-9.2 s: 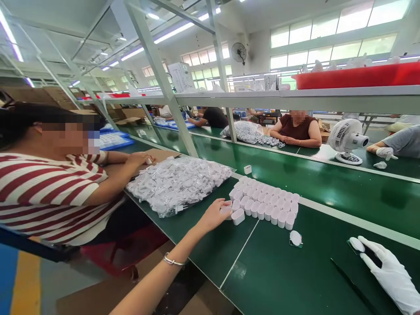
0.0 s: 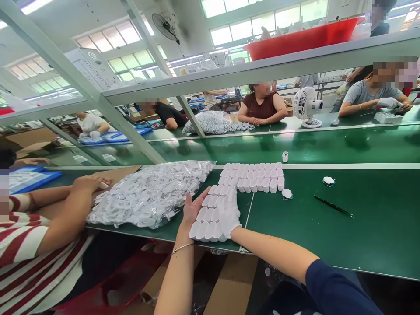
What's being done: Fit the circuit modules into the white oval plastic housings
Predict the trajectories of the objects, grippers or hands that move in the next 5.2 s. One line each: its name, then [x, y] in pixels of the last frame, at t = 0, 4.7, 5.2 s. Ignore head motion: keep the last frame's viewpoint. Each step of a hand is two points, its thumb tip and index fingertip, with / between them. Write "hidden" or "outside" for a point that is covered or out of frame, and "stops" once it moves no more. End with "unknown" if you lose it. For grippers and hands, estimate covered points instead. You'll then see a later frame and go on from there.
left hand: [187, 192]/[212, 186] [222, 237]/[191, 239] [217, 227]/[201, 226]

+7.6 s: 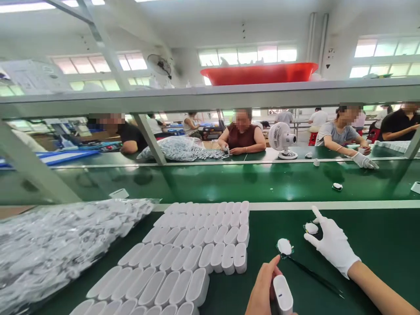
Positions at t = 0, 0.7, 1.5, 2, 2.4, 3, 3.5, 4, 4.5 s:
white oval plastic housing: [282, 288] [280, 281] [275, 274] [275, 278] [282, 279] [290, 278] [291, 284] [298, 297] [300, 300]
white-capped circuit module: [311, 228] [309, 231] [289, 277] [287, 280] [287, 281] [298, 287] [295, 286] [297, 301] hidden
right hand: [312, 233]/[315, 209] [310, 236]/[315, 221] [298, 290]/[284, 284] [293, 286]/[290, 302] [294, 293]/[287, 253] [293, 300]/[288, 284] [289, 286]/[291, 282] [289, 284]/[294, 285] [291, 289]/[299, 288]

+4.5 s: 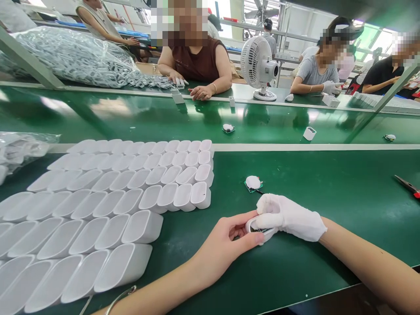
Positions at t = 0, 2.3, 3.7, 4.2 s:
white oval plastic housing: [261, 227] [305, 129] stops
white oval plastic housing: hidden [242, 199] [237, 191] [242, 189]
white-capped circuit module: [253, 183] [253, 183] [253, 183] [281, 170]
black tweezers: [274, 202] [274, 202] [347, 190] [349, 188]
left hand: [264, 232]/[271, 223] [243, 200]/[251, 176] [243, 198]/[238, 186] [247, 199]/[241, 179]

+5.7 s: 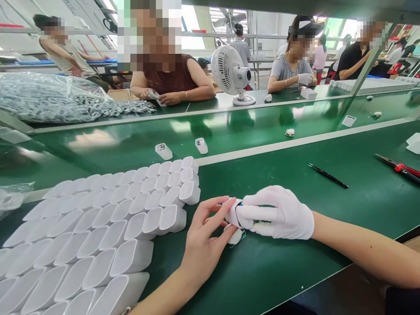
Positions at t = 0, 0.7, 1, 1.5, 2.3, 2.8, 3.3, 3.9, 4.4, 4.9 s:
white oval plastic housing: [234, 213] [228, 216] [227, 220] [237, 215] [242, 228] [241, 228] [268, 139] [250, 132] [236, 133] [217, 135]
white oval plastic housing: hidden hidden hidden hidden hidden [179, 197] [190, 200] [202, 204] [201, 205] [196, 206]
white-capped circuit module: [245, 215] [246, 215] [241, 218] [251, 218] [246, 225] [247, 225] hidden hidden hidden hidden
white-capped circuit module: [290, 132] [290, 132] [290, 132] [290, 132] [290, 132] [290, 132] [290, 132] [290, 132] [290, 132] [138, 150]
left hand: [230, 219]/[238, 201] [232, 219]/[239, 201] [235, 220]/[241, 200] [252, 242]/[242, 197] [246, 225]/[249, 223] [247, 224]/[248, 225] unknown
right hand: [248, 222]/[242, 223] [250, 220]/[249, 224] [247, 227]/[236, 212] [252, 232]/[244, 196] [245, 239]/[239, 228] [246, 250]/[238, 223] [270, 141]/[274, 143] [255, 133]/[259, 129] [236, 136]/[239, 127] [190, 152]/[192, 143]

